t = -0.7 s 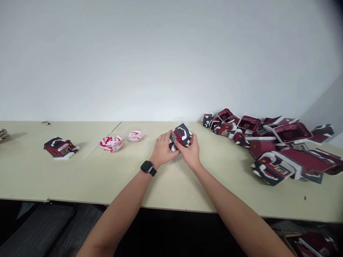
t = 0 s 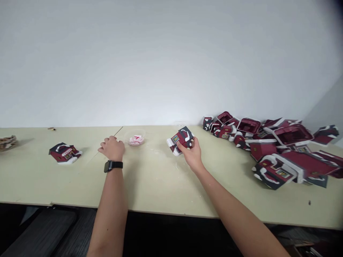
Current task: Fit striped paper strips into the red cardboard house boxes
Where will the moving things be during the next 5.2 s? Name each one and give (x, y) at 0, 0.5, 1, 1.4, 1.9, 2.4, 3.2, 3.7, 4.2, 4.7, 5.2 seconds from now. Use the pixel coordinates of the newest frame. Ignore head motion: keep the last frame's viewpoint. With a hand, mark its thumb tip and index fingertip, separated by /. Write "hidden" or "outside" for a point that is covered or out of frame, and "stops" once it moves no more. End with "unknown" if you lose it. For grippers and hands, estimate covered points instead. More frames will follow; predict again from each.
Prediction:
red cardboard house box: (181, 141) (180, 141) (180, 141) (179, 141) (180, 141) (179, 141) (176, 142) stops
large clear bowl of striped strips: (110, 147) (108, 146) (120, 146) (130, 146) stops
red and white striped paper strip: hidden hidden hidden hidden hidden hidden (157, 141) (167, 147) stops
small clear bowl of striped strips: (136, 140) (136, 140) (143, 137) (147, 136) stops
left hand: (120, 141)/(117, 140) (124, 143)/(123, 145) (134, 145)/(134, 145) (129, 142)/(129, 142) (133, 145)/(133, 146) (129, 140)/(131, 140) (156, 134)/(156, 144) (168, 139)/(165, 148) (172, 144)/(168, 148) stops
right hand: (178, 142)/(185, 138) (177, 143)/(184, 138) (177, 143)/(184, 138) (177, 142)/(184, 137) (177, 143)/(184, 137) (177, 143)/(184, 137) (174, 145)/(180, 138) (170, 148)/(177, 138) stops

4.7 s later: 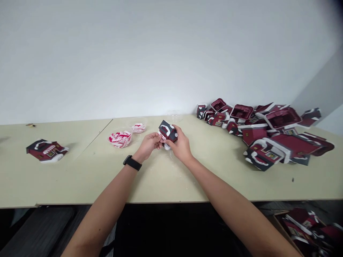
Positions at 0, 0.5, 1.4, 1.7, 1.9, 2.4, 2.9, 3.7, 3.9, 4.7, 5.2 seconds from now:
left hand: (165, 136)/(161, 140) (164, 136)/(161, 140) (163, 137)/(164, 129) (163, 138)/(164, 133) (163, 137)/(163, 133) (164, 138)/(164, 134) (160, 129)/(156, 139) (160, 132)/(156, 140) (161, 131)/(155, 140) (166, 132)/(161, 139) (167, 133)/(164, 140)
right hand: (165, 139)/(171, 126) (164, 140)/(169, 125) (162, 141)/(166, 130) (162, 141)/(165, 132) (162, 141)/(164, 132) (163, 141)/(165, 132) (164, 136)/(170, 125) (162, 149)/(166, 126) (161, 149)/(167, 126) (164, 147)/(171, 125) (166, 147)/(172, 124)

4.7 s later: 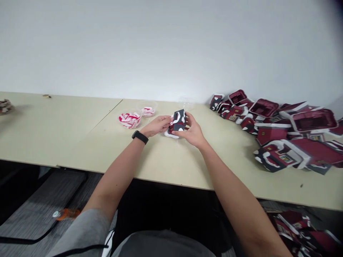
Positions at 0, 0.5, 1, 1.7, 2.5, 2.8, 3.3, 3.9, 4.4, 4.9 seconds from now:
red cardboard house box: (177, 124) (180, 123) (185, 118) (183, 121) (182, 122) (182, 123) (181, 123) (180, 124) (178, 126) (173, 120)
red and white striped paper strip: (171, 121) (173, 120) (170, 113) (170, 117) (176, 122) (176, 123) (175, 123) (174, 124) (173, 123) (169, 117)
left hand: (176, 117)/(170, 124) (177, 119)/(172, 126) (174, 114)/(168, 120) (173, 115)/(169, 123) (180, 121)/(172, 129) (180, 121)/(173, 129) (179, 120)/(172, 129) (179, 121)/(172, 130) (177, 123)/(180, 117) (174, 116)/(174, 113)
right hand: (173, 132)/(182, 112) (174, 133)/(184, 111) (179, 125)/(190, 106) (184, 130)/(188, 109) (179, 134)/(184, 109) (179, 135)/(184, 110) (178, 135)/(183, 111) (179, 134)/(183, 111) (180, 133)/(178, 115) (178, 122)/(180, 119)

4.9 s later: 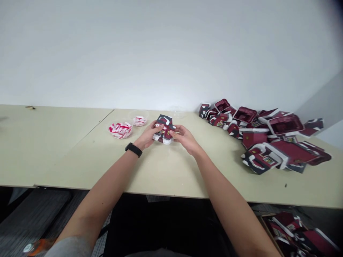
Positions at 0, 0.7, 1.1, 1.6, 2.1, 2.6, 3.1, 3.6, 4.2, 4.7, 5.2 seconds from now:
red cardboard house box: (164, 129) (168, 130) (168, 131) (168, 130) (169, 130) (170, 130) (175, 128) (173, 130) (174, 130) (166, 131) (168, 133)
red and white striped paper strip: (160, 126) (167, 128) (167, 129) (167, 128) (168, 128) (169, 129) (171, 127) (167, 129) (168, 129) hidden hidden
left hand: (165, 125)/(165, 123) (168, 127)/(170, 127) (168, 128)/(168, 127) (169, 128)/(168, 126) (169, 128)/(167, 124) (171, 129)/(168, 124) (176, 137)/(168, 120) (172, 131)/(163, 118) (170, 131)/(168, 127) (162, 126)/(164, 129) (165, 128)/(167, 132)
right hand: (169, 131)/(171, 128) (169, 128)/(173, 129) (169, 129)/(172, 129) (170, 128)/(173, 127) (170, 129)/(172, 126) (171, 129)/(174, 126) (173, 128)/(180, 125) (169, 133)/(177, 127) (169, 131)/(179, 128) (167, 133)/(173, 130) (167, 134)/(175, 126)

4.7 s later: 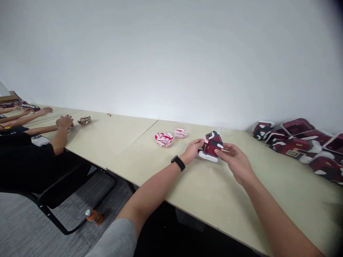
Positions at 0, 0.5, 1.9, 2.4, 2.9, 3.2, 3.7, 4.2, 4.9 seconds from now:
red cardboard house box: (212, 146) (214, 149) (218, 145) stops
left hand: (207, 140)/(209, 144) (212, 142)/(212, 147) (217, 147)/(213, 141) (213, 140)/(206, 147) (213, 141)/(209, 151) (206, 143)/(207, 142) (202, 133)/(205, 144) (205, 144)/(205, 134) (225, 156)/(219, 134)
right hand: (214, 149)/(220, 146) (213, 149)/(222, 143) (216, 146)/(228, 138) (221, 145)/(231, 139) (217, 147)/(227, 139) (222, 146)/(232, 138) stops

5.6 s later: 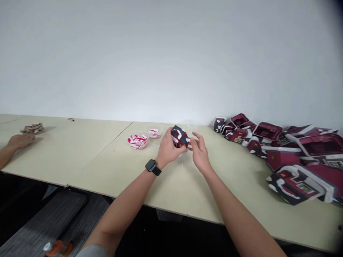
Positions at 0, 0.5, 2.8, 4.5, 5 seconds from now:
red cardboard house box: (180, 137) (112, 133) (65, 145) hidden hidden
left hand: (186, 145)/(175, 127) (122, 137)/(100, 125) (150, 217)/(150, 213) (145, 208)/(145, 212) unknown
right hand: (191, 138)/(192, 134) (186, 141)/(190, 138) (198, 137)/(199, 144) (196, 138)/(198, 143) (196, 139)/(196, 143)

